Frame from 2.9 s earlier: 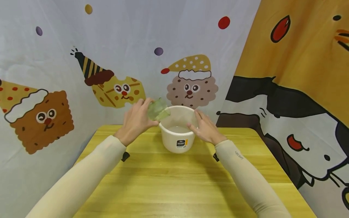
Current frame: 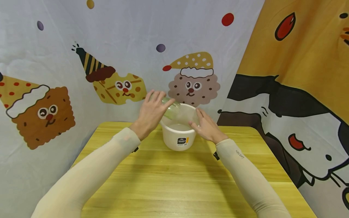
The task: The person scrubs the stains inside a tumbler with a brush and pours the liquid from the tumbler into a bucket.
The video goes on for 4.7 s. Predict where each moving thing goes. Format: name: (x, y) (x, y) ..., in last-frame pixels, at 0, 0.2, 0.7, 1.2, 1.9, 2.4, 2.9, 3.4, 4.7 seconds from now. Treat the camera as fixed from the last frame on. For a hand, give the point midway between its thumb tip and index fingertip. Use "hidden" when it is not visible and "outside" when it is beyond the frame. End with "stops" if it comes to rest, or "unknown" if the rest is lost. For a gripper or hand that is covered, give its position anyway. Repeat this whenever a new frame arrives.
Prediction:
translucent green tumbler: (171, 109) (170, 109) (166, 111) (163, 112) (164, 118) (162, 129) (164, 140) (164, 149) (162, 155)
left hand: (167, 103) (166, 104) (164, 107) (165, 112) (163, 120) (163, 130) (165, 143) (165, 151) (164, 155)

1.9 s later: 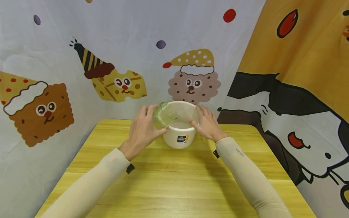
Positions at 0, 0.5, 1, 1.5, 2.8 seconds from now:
translucent green tumbler: (164, 116) (162, 127) (164, 138) (164, 147) (162, 153)
left hand: (163, 118) (163, 129) (165, 141) (165, 149) (164, 153)

